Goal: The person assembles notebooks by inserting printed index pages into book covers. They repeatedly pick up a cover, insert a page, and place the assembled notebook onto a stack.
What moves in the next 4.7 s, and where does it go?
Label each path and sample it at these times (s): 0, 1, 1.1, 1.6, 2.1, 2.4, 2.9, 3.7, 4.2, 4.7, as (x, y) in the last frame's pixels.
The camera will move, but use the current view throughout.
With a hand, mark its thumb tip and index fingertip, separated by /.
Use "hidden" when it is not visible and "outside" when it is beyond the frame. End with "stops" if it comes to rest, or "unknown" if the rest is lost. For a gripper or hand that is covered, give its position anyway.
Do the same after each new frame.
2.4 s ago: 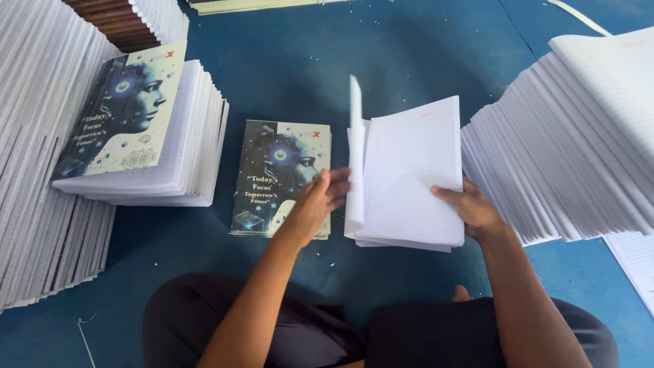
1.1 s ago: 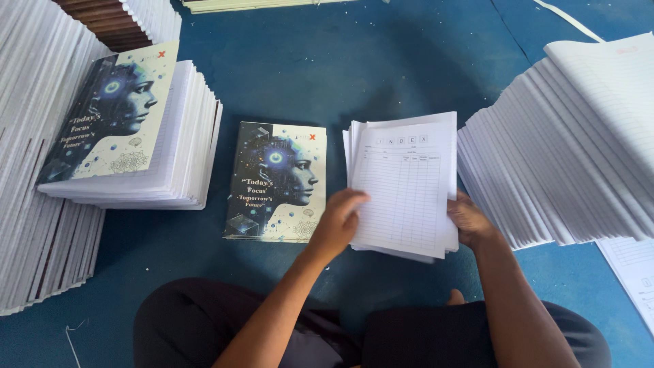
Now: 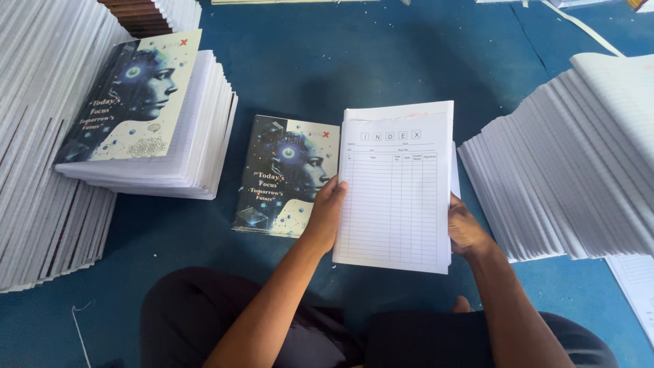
folded index sheet: (394, 192) (388, 189) (389, 189) (386, 194) (383, 194) (380, 195) (385, 197) (412, 194) stops
bundle of ruled pages: (399, 186) (390, 188) (391, 188) (387, 193) (385, 194) (382, 195) (386, 197) (414, 194) stops
left hand: (346, 183)/(357, 174) (341, 176)/(353, 170) (342, 179)/(355, 178) (350, 192)/(356, 187) (354, 191)/(365, 184) (349, 189)/(359, 183) (351, 193)/(356, 188) (311, 252)/(312, 217) (306, 216)/(298, 219) (305, 213)/(295, 220)
right hand: (420, 203)/(419, 186) (411, 212)/(416, 193) (414, 206)/(418, 196) (410, 209)/(419, 198) (439, 184)/(412, 194) (450, 178)/(405, 197) (407, 210)/(412, 196) (430, 206)/(438, 193) stops

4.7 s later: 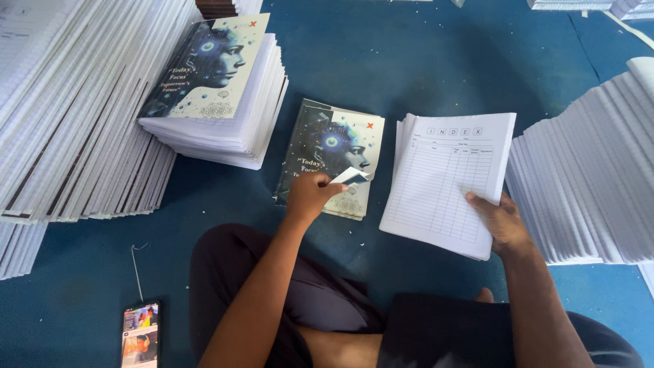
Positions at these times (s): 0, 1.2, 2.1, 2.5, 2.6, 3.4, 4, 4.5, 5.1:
printed notebook cover with face design: (333, 162) (323, 149) (349, 164) (368, 162) (369, 162) (373, 161) (371, 157) (374, 159) (363, 161)
folded index sheet: (449, 185) (411, 174) hidden hidden hidden hidden hidden hidden hidden
bundle of ruled pages: (450, 185) (413, 174) hidden hidden hidden hidden hidden hidden hidden
left hand: (346, 187)/(334, 193) (338, 166)/(329, 171) (300, 156)/(292, 136) (309, 156)/(303, 131) (310, 156)/(305, 131) (312, 154)/(306, 129) (316, 155)/(309, 130) (323, 158)/(332, 155) (318, 155)/(325, 153)
right hand: (466, 196)/(475, 183) (426, 185)/(433, 174) (384, 174)/(385, 161) (398, 170)/(396, 165) (399, 172)/(396, 166) (397, 189)/(395, 177) (404, 186)/(401, 175) (404, 183)/(402, 173) (422, 148)/(392, 159)

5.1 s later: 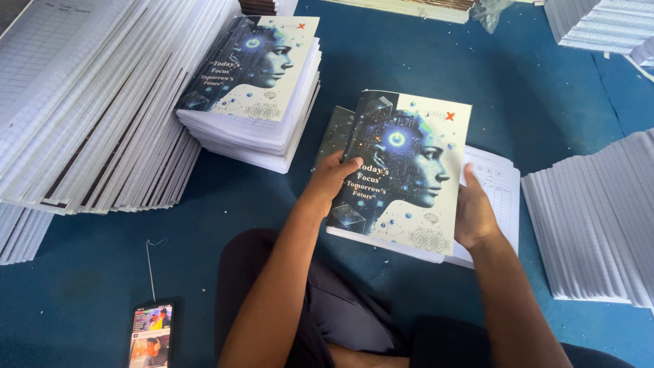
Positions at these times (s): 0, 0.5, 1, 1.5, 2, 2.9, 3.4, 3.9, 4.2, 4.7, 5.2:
printed notebook cover with face design: (403, 172) (399, 152) (322, 42) (245, 39) (242, 63) (240, 64) (249, 50) stops
folded index sheet: (495, 199) (495, 199) (495, 199) (495, 199) (495, 199) (495, 199) (495, 199) (495, 199) (495, 199) (474, 201) (459, 179)
left hand: (360, 161)/(366, 160) (329, 134)/(352, 142) (326, 140)/(339, 144) (329, 140)/(343, 145) (334, 135)/(345, 138) (335, 138)/(346, 141) (352, 152)/(356, 155) (427, 216)/(427, 208) (433, 240)/(445, 220) (436, 252)/(442, 228) (441, 219)/(439, 207)
right hand: (467, 166)/(429, 172) (435, 169)/(427, 152) (364, 59)/(360, 46) (278, 49)/(278, 37) (267, 71)/(272, 62) (264, 74)/(292, 82) (354, 73)/(374, 80) (475, 205)/(487, 194) (484, 243)/(505, 237) (467, 243)/(510, 250) (459, 233)/(484, 203)

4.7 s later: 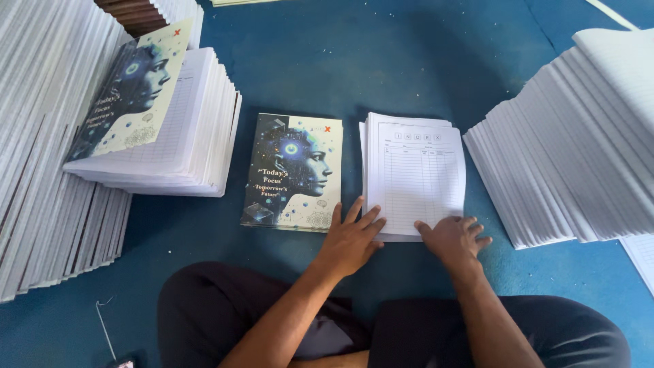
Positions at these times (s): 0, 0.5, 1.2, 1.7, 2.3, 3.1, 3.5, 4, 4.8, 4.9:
folded index sheet: (419, 179) (391, 164) (388, 166) (383, 167) (373, 177) (392, 177) (391, 180) (391, 182) (409, 185) (409, 185)
bundle of ruled pages: (621, 77) (621, 77) (621, 77) (621, 77) (621, 77) (621, 77) (621, 77) outside outside outside
left hand: (382, 245)/(383, 219) (374, 213)/(373, 199) (374, 213)/(369, 190) (362, 196)/(366, 192) (343, 197)/(342, 183) (314, 188)/(306, 172) (314, 189)/(303, 175) (321, 188)/(311, 173) (413, 199)/(416, 188) (452, 195)/(455, 187)
right hand: (418, 224)/(463, 219) (399, 221)/(416, 183) (399, 209)/(429, 180) (390, 217)/(400, 211) (395, 211)/(403, 206) (476, 214)/(477, 219) (481, 208)/(509, 199) (612, 150)/(644, 129) outside outside

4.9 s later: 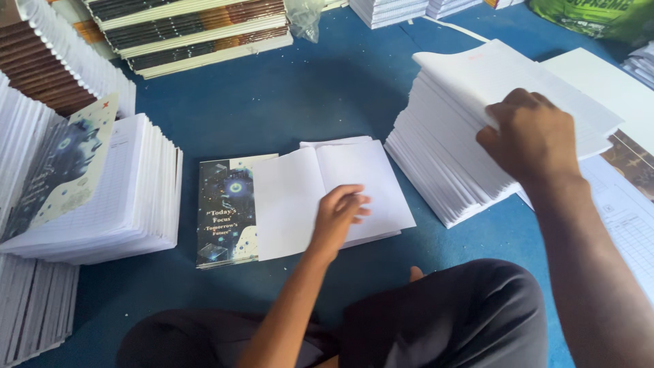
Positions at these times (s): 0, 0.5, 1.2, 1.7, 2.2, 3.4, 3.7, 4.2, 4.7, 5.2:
folded index sheet: (327, 198) (327, 198) (327, 198) (327, 198) (285, 205) (278, 191) (307, 188) (344, 191) (334, 202) (336, 201)
bundle of ruled pages: (513, 104) (490, 116) (358, 158) (349, 184) (357, 180) (352, 189) (355, 190) (352, 188) (334, 199) (331, 199)
left hand: (359, 196)/(364, 190) (443, 123)/(459, 132) (349, 156)/(357, 150) (310, 178)/(320, 176) (276, 219)/(248, 217) (257, 216)/(258, 206) (281, 210)/(299, 206) (315, 230)/(310, 217) (288, 206)/(289, 197) (285, 204)/(297, 196)
right hand: (490, 129)/(492, 116) (452, 157)/(452, 145) (389, 169)/(408, 155) (376, 194)/(379, 185) (376, 188)/(382, 175) (374, 195)/(383, 184) (372, 196)/(381, 184) (374, 193)/(375, 186) (363, 202)/(359, 197) (365, 198)/(359, 193)

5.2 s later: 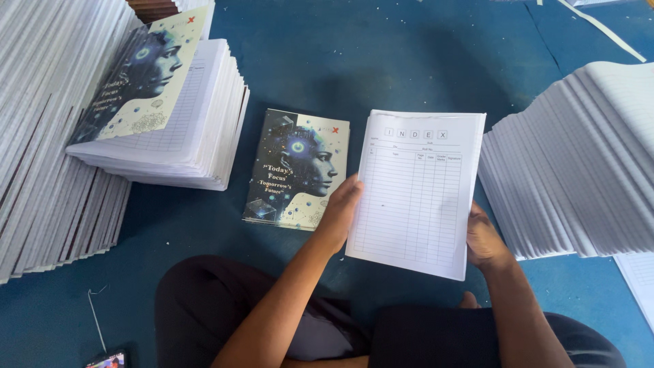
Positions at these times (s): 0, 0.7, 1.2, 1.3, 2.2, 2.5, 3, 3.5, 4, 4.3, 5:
folded index sheet: (415, 194) (407, 202) (403, 204) (403, 204) (399, 205) (396, 205) (399, 206) (392, 204) (421, 197) (427, 197) (428, 203)
bundle of ruled pages: (417, 194) (410, 202) (406, 204) (406, 204) (401, 205) (399, 205) (402, 205) (394, 204) (423, 197) (429, 196) (429, 201)
left hand: (362, 184)/(374, 177) (361, 185)/(370, 180) (360, 183)/(368, 178) (359, 182)/(368, 178) (364, 194)/(369, 190) (363, 192)/(370, 189) (357, 185)/(375, 183) (359, 188)/(366, 183) (340, 210)/(328, 183) (321, 234)/(328, 204) (308, 194)/(296, 199)
right hand: (451, 202)/(441, 193) (442, 206)/(431, 200) (440, 209)/(429, 203) (437, 211)/(429, 202) (431, 215)/(430, 204) (433, 208)/(428, 207) (468, 190)/(429, 197) (415, 218)/(422, 204) (438, 208)/(447, 189) (442, 208)/(451, 190) (444, 214)/(455, 197)

